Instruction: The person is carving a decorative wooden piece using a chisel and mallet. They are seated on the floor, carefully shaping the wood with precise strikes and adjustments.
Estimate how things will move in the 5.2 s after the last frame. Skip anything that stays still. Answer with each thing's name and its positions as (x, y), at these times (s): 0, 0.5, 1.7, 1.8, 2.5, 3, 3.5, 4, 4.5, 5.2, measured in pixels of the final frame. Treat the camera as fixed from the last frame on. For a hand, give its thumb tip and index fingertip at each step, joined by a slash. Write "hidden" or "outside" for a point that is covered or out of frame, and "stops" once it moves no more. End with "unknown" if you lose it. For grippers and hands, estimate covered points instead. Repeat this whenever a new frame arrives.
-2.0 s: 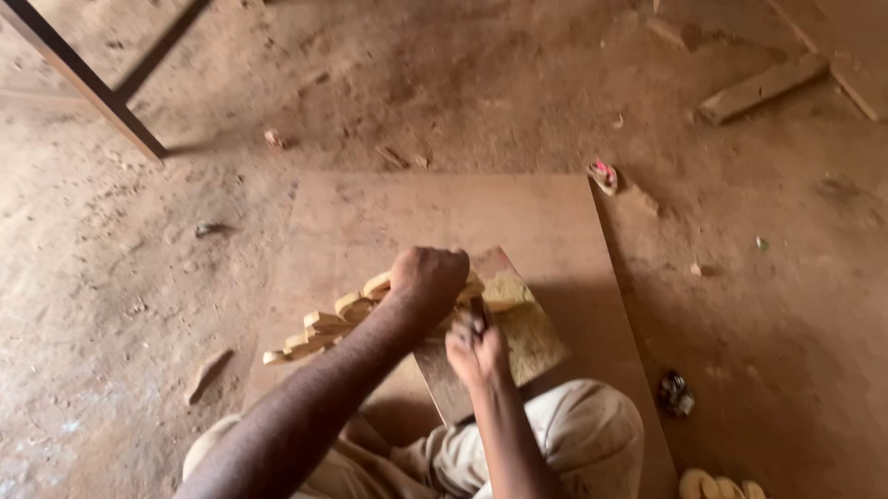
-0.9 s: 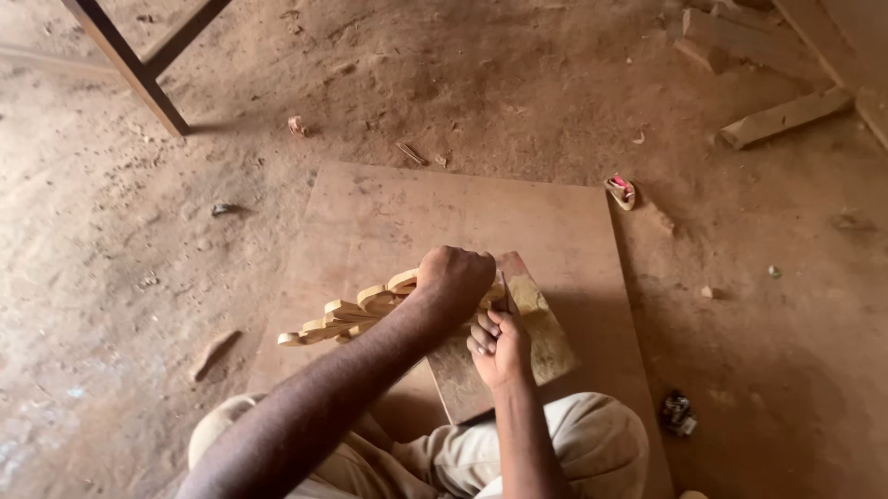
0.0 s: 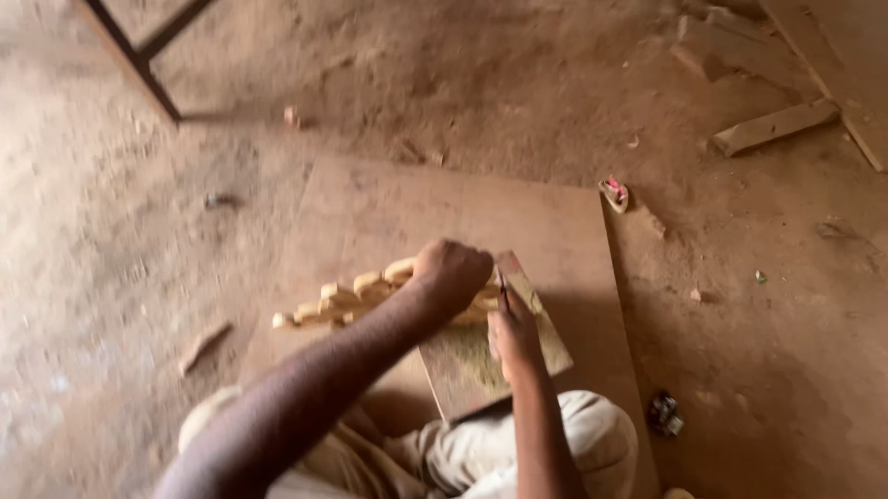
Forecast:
carved wooden leaf ornament: (388, 294) (382, 294) (382, 292) (384, 300) (391, 291) (382, 306) (429, 324) (418, 343) (354, 319) (346, 310)
flat sandpaper stick: (502, 291) (496, 291) (490, 279) (487, 306) (501, 287) (492, 315) (601, 328) (582, 347) (473, 317) (455, 290)
left hand: (468, 295)/(472, 280) (463, 290)/(467, 278) (469, 284)/(470, 273) (464, 282)/(469, 270) (462, 286)/(466, 273) (455, 298)/(447, 279) (403, 338)/(376, 332) (398, 356)/(371, 344) (420, 306)/(410, 288) (422, 303)/(418, 286)
right hand: (500, 324)/(500, 294) (495, 316)/(496, 283) (489, 312)/(494, 267) (488, 312)/(490, 264) (488, 319)/(492, 282) (489, 327)/(486, 294) (568, 350)/(593, 304) (563, 370)/(589, 324) (469, 339)/(470, 296) (454, 317)/(456, 305)

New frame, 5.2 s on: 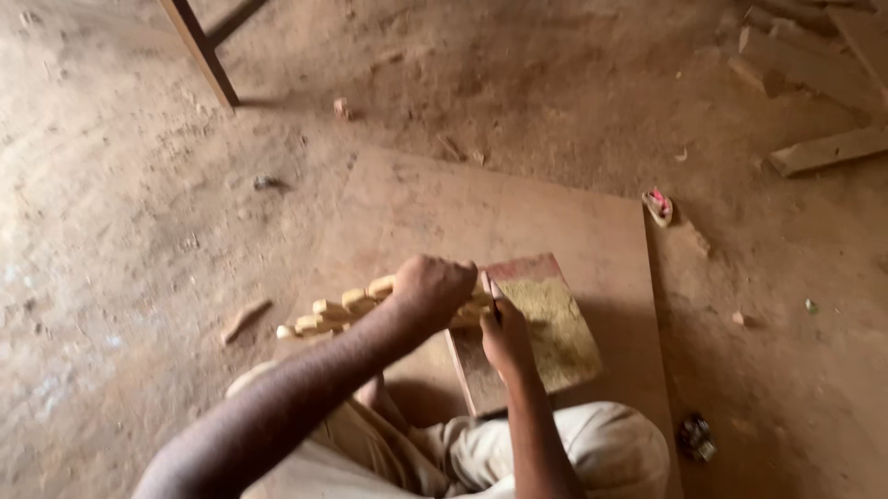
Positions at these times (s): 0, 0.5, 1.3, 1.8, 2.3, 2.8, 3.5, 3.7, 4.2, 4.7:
carved wooden leaf ornament: (384, 306) (505, 373) (397, 297) (461, 266) (464, 262) (457, 260) (471, 261) (456, 256) (459, 262) (456, 263)
flat sandpaper stick: (493, 298) (508, 303) (536, 312) (561, 317) (563, 323) (571, 323) (560, 318) (574, 326) (564, 321) (552, 327)
left hand: (459, 307)/(456, 290) (491, 328)/(480, 309) (470, 289)/(441, 264) (533, 258)/(534, 240) (552, 252)/(547, 244) (553, 256)/(546, 256) (555, 260)/(549, 261) (549, 257)/(542, 254) (548, 265)/(543, 253) (565, 262)/(552, 257)
right hand: (489, 325)/(492, 314) (423, 318)/(430, 294) (518, 312)/(525, 298) (554, 305)/(556, 307) (559, 307)/(562, 311) (564, 318)/(559, 314) (555, 319)/(554, 324) (566, 319)/(562, 319) (553, 318)/(549, 340) (554, 328)/(549, 328)

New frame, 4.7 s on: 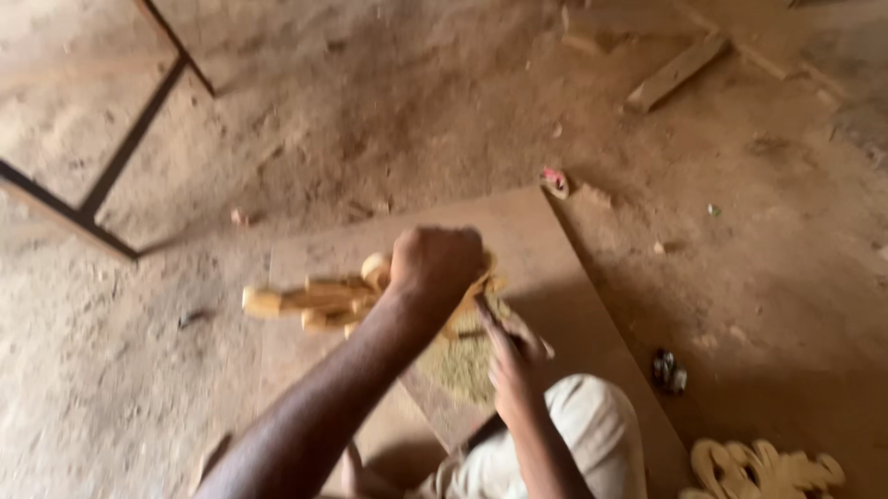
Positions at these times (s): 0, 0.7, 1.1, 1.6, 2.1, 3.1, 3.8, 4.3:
carved wooden leaf ornament: (372, 297) (368, 289) (372, 290) (376, 303) (383, 347) (392, 340) (412, 343) (411, 325)
flat sandpaper stick: (490, 317) (496, 313) (494, 316) (501, 328) (472, 334) (379, 332) (433, 340) hidden
left hand: (469, 256)/(456, 256) (470, 262)/(450, 253) (443, 282)/(447, 249) (473, 272)/(453, 260) (350, 364)/(334, 365) (381, 359)/(362, 361) (395, 362)/(395, 353) (402, 353)/(393, 349)
right hand: (492, 318)/(487, 320) (496, 322)/(496, 301) (489, 324)/(490, 291) (504, 324)/(498, 307) (470, 357)/(470, 329) (394, 357)/(393, 343) (430, 320)/(424, 303) unknown

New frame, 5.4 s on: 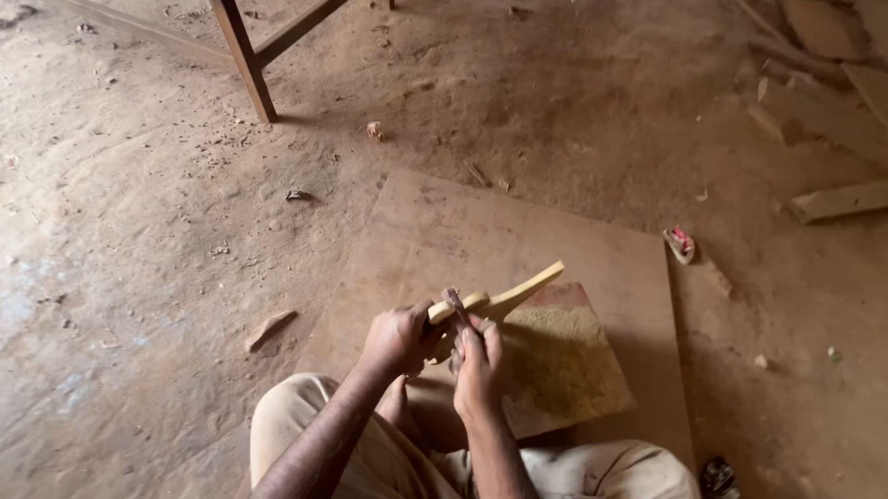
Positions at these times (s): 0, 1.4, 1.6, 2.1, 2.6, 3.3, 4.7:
carved wooden leaf ornament: (469, 316) (471, 330) (473, 323) (476, 316) (473, 326) (482, 320) (544, 269)
flat sandpaper stick: (459, 313) (467, 346) (471, 338) (470, 330) (498, 350) (569, 372) (645, 336)
left hand: (447, 331)/(436, 320) (452, 333)/(447, 317) (452, 332)/(444, 320) (453, 333)/(437, 328) (453, 335)/(445, 319) (445, 337)/(431, 327) (654, 300)/(655, 295)
right hand: (468, 347)/(463, 339) (472, 340)/(473, 332) (468, 343)/(471, 332) (472, 342)/(473, 331) (494, 369)/(494, 353) (564, 402)/(569, 385) (638, 320)/(628, 316)

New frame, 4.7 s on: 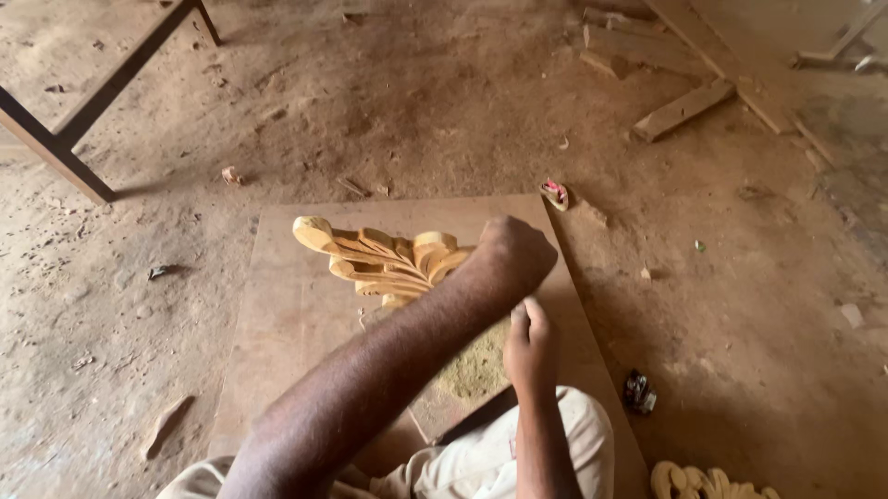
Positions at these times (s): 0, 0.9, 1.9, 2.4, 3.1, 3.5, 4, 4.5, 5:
carved wooden leaf ornament: (416, 272) (345, 315) (407, 372) (401, 363) (386, 363) (392, 375) (381, 364) (361, 367) (356, 380)
flat sandpaper stick: (526, 308) (526, 311) (447, 356) (440, 335) (444, 333) (447, 380) (434, 363) (415, 411) (402, 369)
left hand: (522, 273)/(523, 267) (456, 297)/(450, 286) (430, 388)/(424, 325) (449, 381)/(431, 329) (436, 378)/(420, 329) (445, 382)/(420, 334) (411, 313)/(380, 280) (371, 300)/(358, 299) (358, 311)/(348, 308)
right hand: (515, 294)/(508, 293) (520, 315)/(516, 290) (453, 374)/(444, 337) (447, 361)/(440, 330) (441, 361)/(442, 325) (439, 365)/(445, 329) (441, 394)/(444, 352) (415, 422)/(411, 382) (414, 409)/(410, 374)

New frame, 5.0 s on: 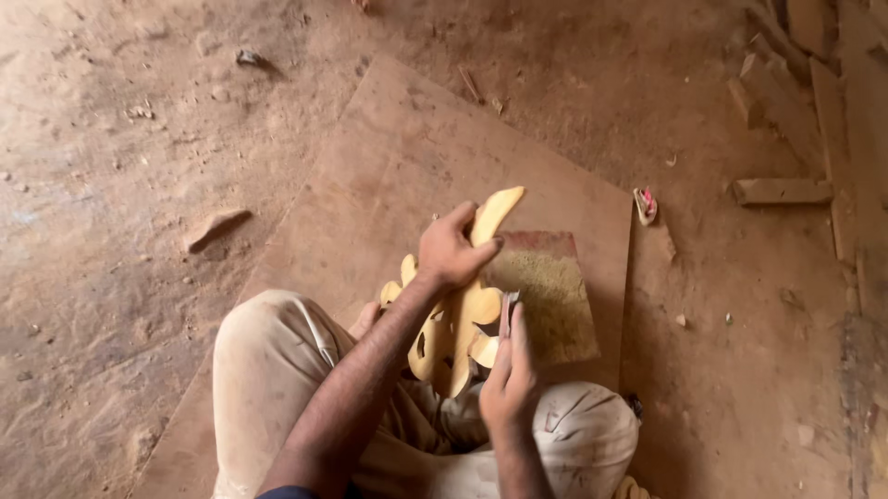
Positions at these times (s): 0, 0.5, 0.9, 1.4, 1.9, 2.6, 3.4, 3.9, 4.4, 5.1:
carved wooden leaf ornament: (450, 302) (445, 285) (439, 280) (435, 287) (432, 283) (422, 281) (420, 291) (427, 285) (424, 277) (417, 266)
flat sandpaper stick: (506, 319) (486, 357) (519, 364) (481, 355) (481, 368) (495, 368) (460, 354) (466, 346) (473, 368) (468, 361)
left hand: (492, 241)/(472, 229) (466, 213)/(448, 206) (477, 232)/(452, 218) (483, 248)/(462, 231) (468, 233)/(446, 218) (468, 237)/(450, 223) (483, 263)/(467, 241) (480, 252)/(462, 233) (464, 229)/(450, 214) (455, 221)/(435, 207)
right hand: (504, 360)/(513, 328) (491, 364)/(499, 337) (516, 393)/(523, 356) (488, 385)/(489, 350) (483, 379)/(485, 341) (481, 385)/(490, 345) (473, 380)/(466, 340) (476, 388)/(473, 347) (475, 388)/(477, 350) (482, 389)/(479, 354)

